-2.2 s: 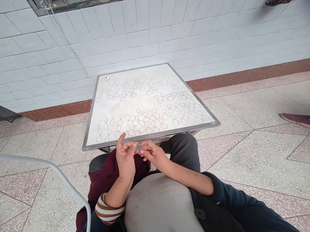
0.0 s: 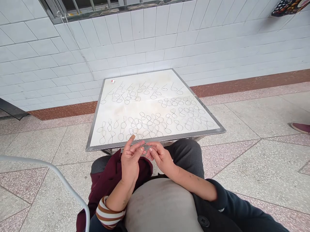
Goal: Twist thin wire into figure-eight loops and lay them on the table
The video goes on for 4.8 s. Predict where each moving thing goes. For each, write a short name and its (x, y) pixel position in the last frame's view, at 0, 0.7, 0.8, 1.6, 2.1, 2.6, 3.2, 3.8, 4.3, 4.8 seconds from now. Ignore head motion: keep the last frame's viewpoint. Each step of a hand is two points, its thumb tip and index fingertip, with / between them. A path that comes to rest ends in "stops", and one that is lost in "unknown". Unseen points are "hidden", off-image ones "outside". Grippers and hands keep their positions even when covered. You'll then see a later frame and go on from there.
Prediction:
thin dark wire: (146, 146) (146, 147) (146, 148) (145, 148) (144, 147) (144, 147) (146, 145) (155, 113) (156, 103) hidden
right hand: (150, 149)/(146, 145) (151, 149)/(146, 146) (150, 150)/(146, 146) (150, 150)/(146, 147) (149, 149)/(145, 145) (149, 149)/(143, 145) (148, 146)/(146, 147) (158, 116)/(156, 118) (157, 106)/(159, 106) unknown

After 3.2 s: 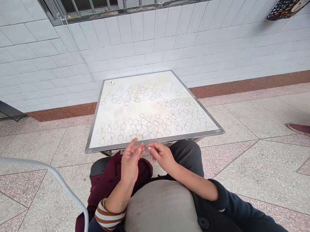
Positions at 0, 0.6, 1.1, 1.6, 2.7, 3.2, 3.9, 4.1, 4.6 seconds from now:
thin dark wire: (146, 146) (154, 115) (155, 105) hidden (155, 104) stops
left hand: (140, 147)/(137, 139) (139, 148)/(137, 141) (138, 145)/(136, 141) (138, 145)/(136, 141) (145, 151)/(149, 153) (163, 159)/(170, 156) (139, 138)/(141, 132) (134, 137)/(136, 131) (132, 136)/(134, 132)
right hand: (148, 148)/(146, 149) (158, 117)/(155, 119) (157, 107)/(159, 107) unknown

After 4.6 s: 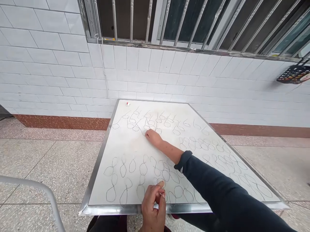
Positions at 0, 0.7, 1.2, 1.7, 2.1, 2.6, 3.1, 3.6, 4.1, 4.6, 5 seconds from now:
thin dark wire: (142, 131) (162, 177) (220, 214) (229, 231) outside outside outside outside outside outside outside
left hand: (164, 195)/(165, 185) (175, 197)/(169, 181) outside outside/(217, 229) outside/(217, 231) outside/(227, 231) outside outside/(212, 227) outside/(217, 229) outside/(212, 228) outside/(214, 231)
right hand: (148, 136)/(146, 137) (197, 208)/(192, 209) outside outside outside outside outside outside outside outside outside

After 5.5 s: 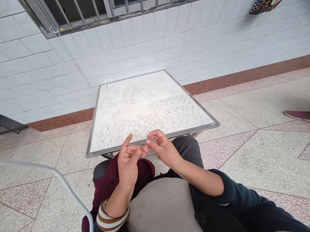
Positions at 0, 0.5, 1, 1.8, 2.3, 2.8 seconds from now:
left hand: (140, 149)/(131, 136) (141, 149)/(133, 136) (139, 148)/(132, 135) (142, 148)/(135, 137) (143, 148)/(138, 137) (139, 146)/(132, 136)
right hand: (147, 141)/(148, 138) (147, 140)/(151, 138) (146, 146)/(143, 139) (143, 143)/(144, 144) (145, 142)/(148, 144) (144, 146)/(141, 141)

